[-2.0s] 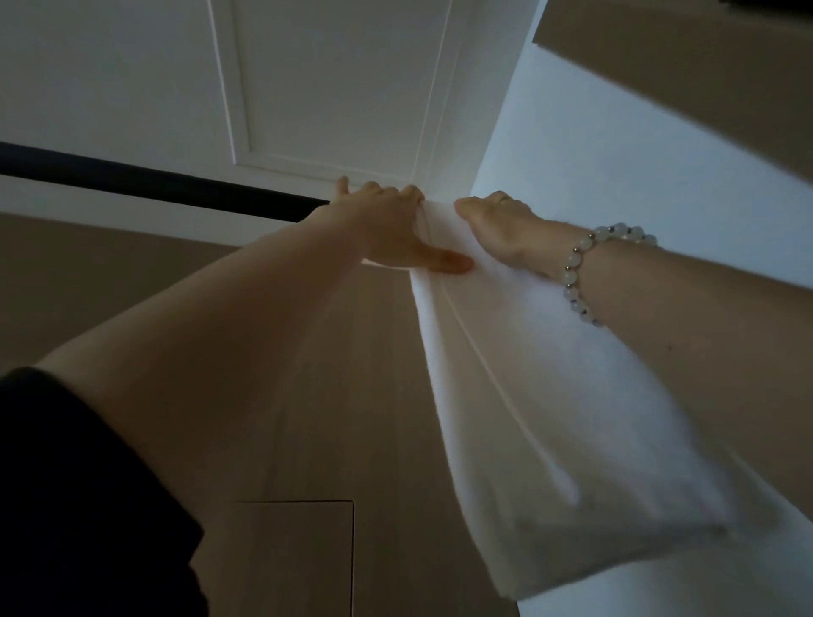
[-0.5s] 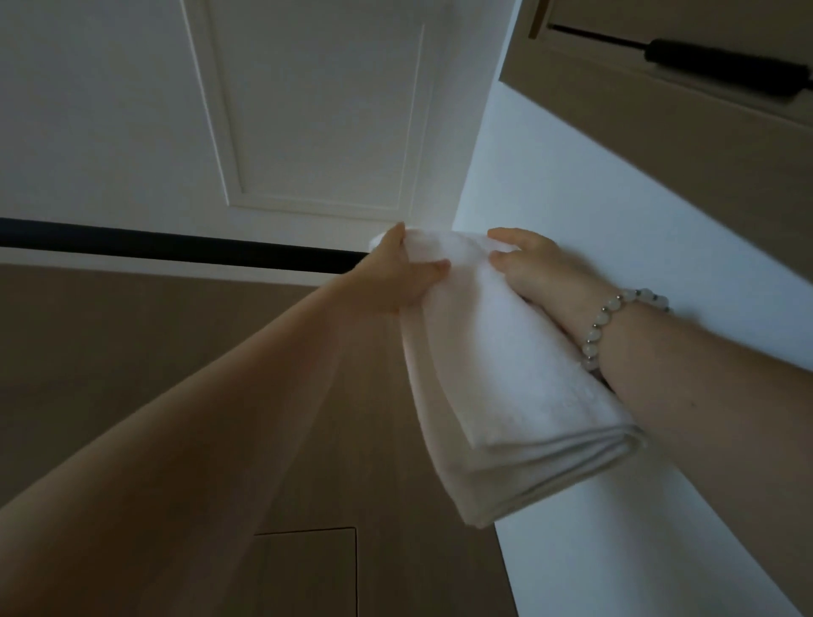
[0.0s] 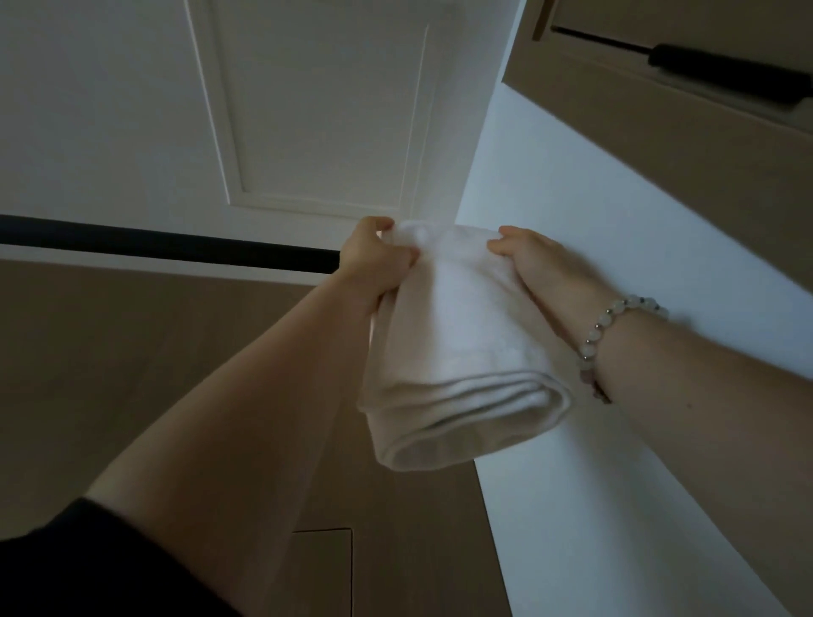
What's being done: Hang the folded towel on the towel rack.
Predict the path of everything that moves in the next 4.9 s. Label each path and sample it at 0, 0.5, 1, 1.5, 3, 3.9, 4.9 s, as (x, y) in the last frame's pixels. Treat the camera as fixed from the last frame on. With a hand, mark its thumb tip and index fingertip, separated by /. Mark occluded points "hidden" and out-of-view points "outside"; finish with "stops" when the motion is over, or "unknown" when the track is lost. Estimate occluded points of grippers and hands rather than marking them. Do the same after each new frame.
folded white towel: (460, 333) (475, 323) (469, 311) (462, 317) (443, 319) (422, 315) (468, 307)
left hand: (413, 246)/(388, 218) (422, 250)/(401, 223) (425, 235)/(388, 221) (427, 252)/(406, 223) (408, 265)/(391, 257) (393, 370)/(401, 365) (488, 353)/(480, 354)
right hand: (493, 246)/(496, 231) (493, 240)/(492, 237) (479, 250)/(474, 222) (461, 253)/(446, 261) (467, 247)/(467, 241) (406, 295)/(422, 257) (497, 298)/(510, 275)

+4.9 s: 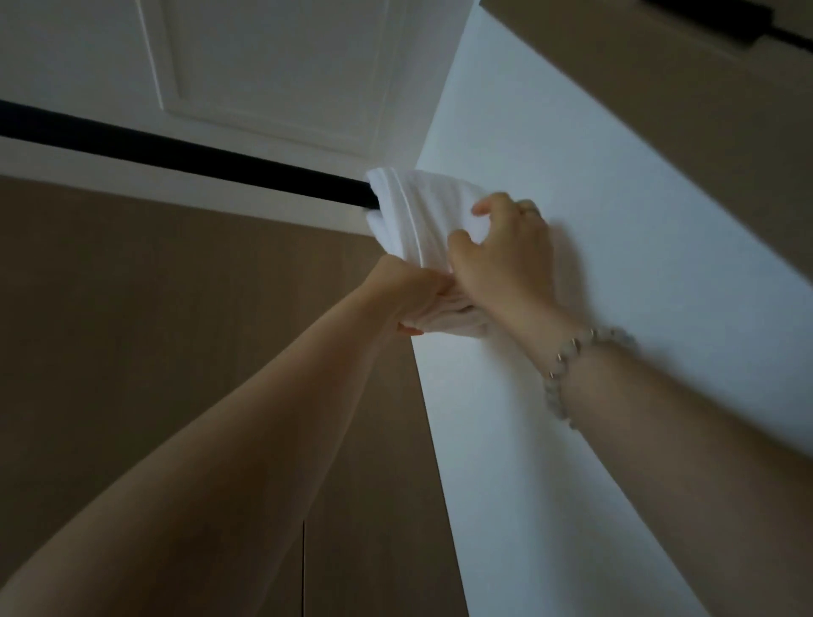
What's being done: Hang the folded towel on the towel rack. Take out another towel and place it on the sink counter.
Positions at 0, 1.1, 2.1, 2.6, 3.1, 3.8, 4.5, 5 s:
folded white towel: (432, 235) (445, 247) hidden hidden hidden hidden hidden hidden
left hand: (448, 282)/(440, 285) (446, 292)/(432, 321) unknown
right hand: (462, 226)/(474, 206) (489, 281)/(496, 319) unknown

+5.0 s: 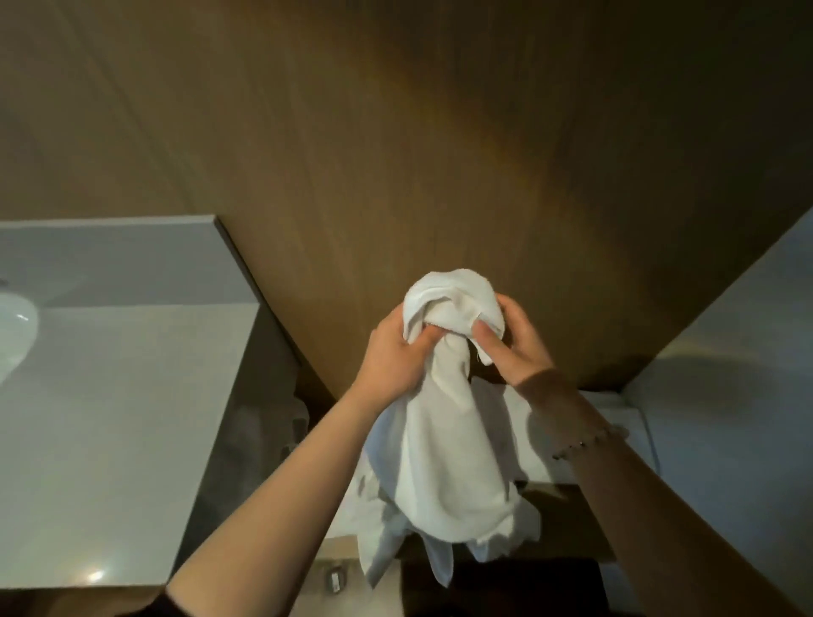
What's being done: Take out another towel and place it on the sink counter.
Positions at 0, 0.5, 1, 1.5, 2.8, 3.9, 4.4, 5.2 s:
white hand towel with label: (445, 426) (334, 357) (179, 446) (144, 452) (169, 413) (194, 404) (202, 419) (212, 441)
left hand: (441, 316)/(446, 303) (236, 183)/(255, 181) outside outside outside (177, 319)/(199, 296) (196, 307)/(212, 305) (195, 350)/(207, 326)
right hand: (457, 319)/(469, 295) (399, 339)/(384, 347) (237, 376)/(228, 401) (156, 411)/(154, 388) (171, 318)/(196, 296) (94, 448)/(118, 411) (54, 447)/(80, 444) (142, 419)/(203, 388)

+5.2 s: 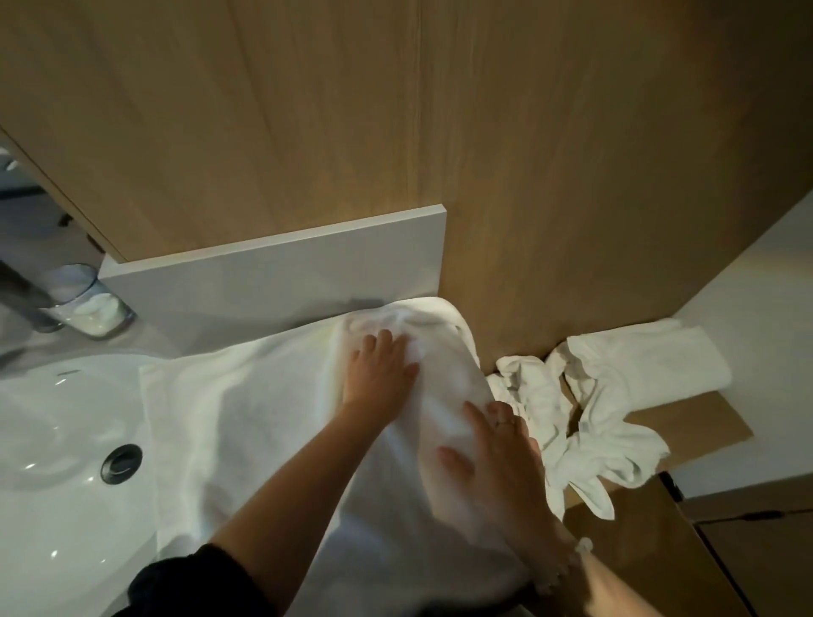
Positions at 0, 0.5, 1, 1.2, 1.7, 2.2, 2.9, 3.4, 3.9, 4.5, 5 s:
white hand towel with label: (387, 458) (334, 497) (366, 473) (376, 470) (370, 433) (349, 434) (293, 437) (235, 515) (134, 572) (233, 547) (292, 494)
left hand: (415, 359)/(402, 332) (170, 436)/(117, 443) (192, 428)/(198, 435) (188, 400)/(192, 418) (178, 358)/(211, 389) (120, 374)/(130, 404) (13, 400)/outside outside outside (153, 283)/(143, 260) (154, 370)/(182, 386)
right hand: (440, 438)/(463, 392) (331, 482)/(346, 438) (160, 523)/(198, 483) (210, 477)/(217, 499) (222, 411)/(216, 433) (151, 443)/(180, 476) (63, 565)/(76, 551) outside outside (81, 430)/(102, 375) (302, 333)/(309, 345)

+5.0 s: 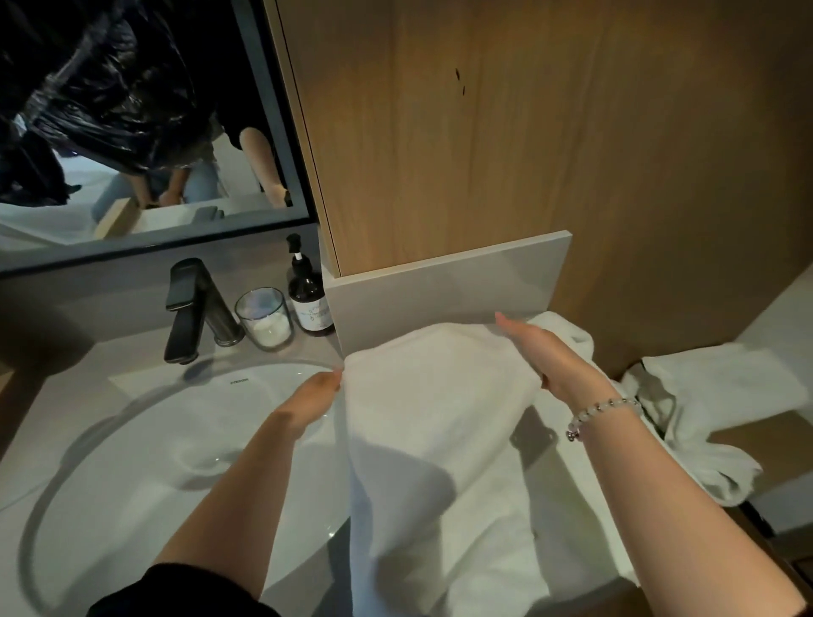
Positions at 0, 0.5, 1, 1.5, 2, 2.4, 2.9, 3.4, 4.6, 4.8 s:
white hand towel with label: (476, 464) (492, 464) (496, 463) (478, 456) (487, 446) (502, 450) (504, 460) (502, 451) (502, 449) (507, 443)
left hand: (345, 366)/(358, 382) (364, 391)/(386, 370) (374, 389)/(375, 391) (367, 354)/(333, 360) (354, 371)/(348, 378) (350, 366)/(351, 373) (406, 382)/(391, 365) (404, 441)/(386, 470) (496, 355)/(491, 356) (512, 330)/(502, 328)
right hand: (488, 325)/(481, 339) (518, 357)/(521, 369) (537, 355)/(537, 372) (535, 352)/(548, 376) (524, 340)/(543, 360) (527, 342)/(527, 351) (383, 355)/(391, 353) (398, 305)/(409, 310) (561, 327)/(552, 315) (544, 311)/(532, 305)

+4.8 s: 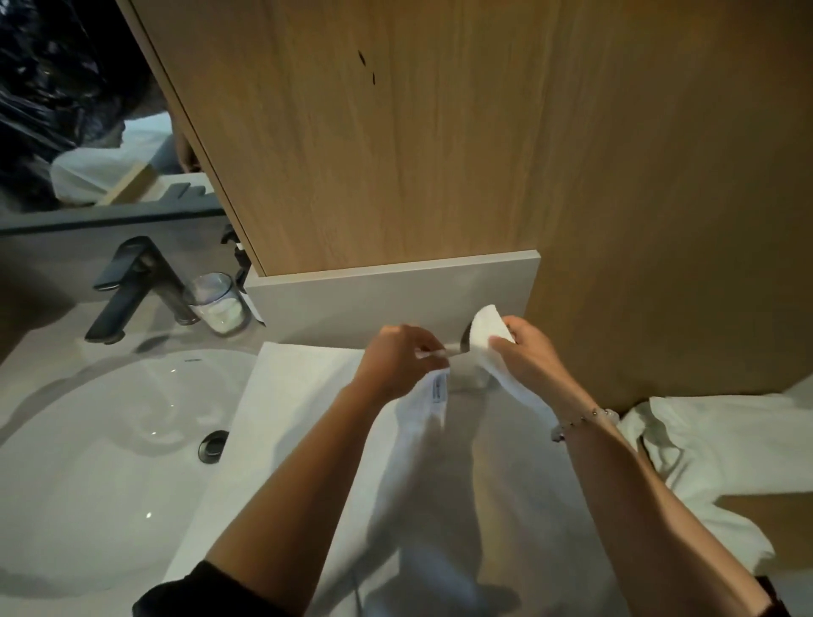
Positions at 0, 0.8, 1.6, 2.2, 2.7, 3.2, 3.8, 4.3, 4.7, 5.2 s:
white hand towel with label: (413, 483) (408, 483) (385, 473) (388, 446) (412, 425) (396, 294) (421, 246) (425, 203) (446, 351) (409, 445)
left hand: (447, 358)/(440, 353) (466, 342)/(454, 326) (335, 351)/(311, 358) (285, 352)/(264, 376) (267, 345)/(284, 361) (148, 130)/(139, 163) (130, 27)/(107, 48) outside outside/(24, 68) (282, 350)/(267, 373)
right hand: (492, 341)/(481, 332) (448, 328)/(439, 335) (455, 316)/(463, 331) (466, 256)/(462, 263) (543, 211)/(532, 222) outside/(648, 8) outside outside unknown

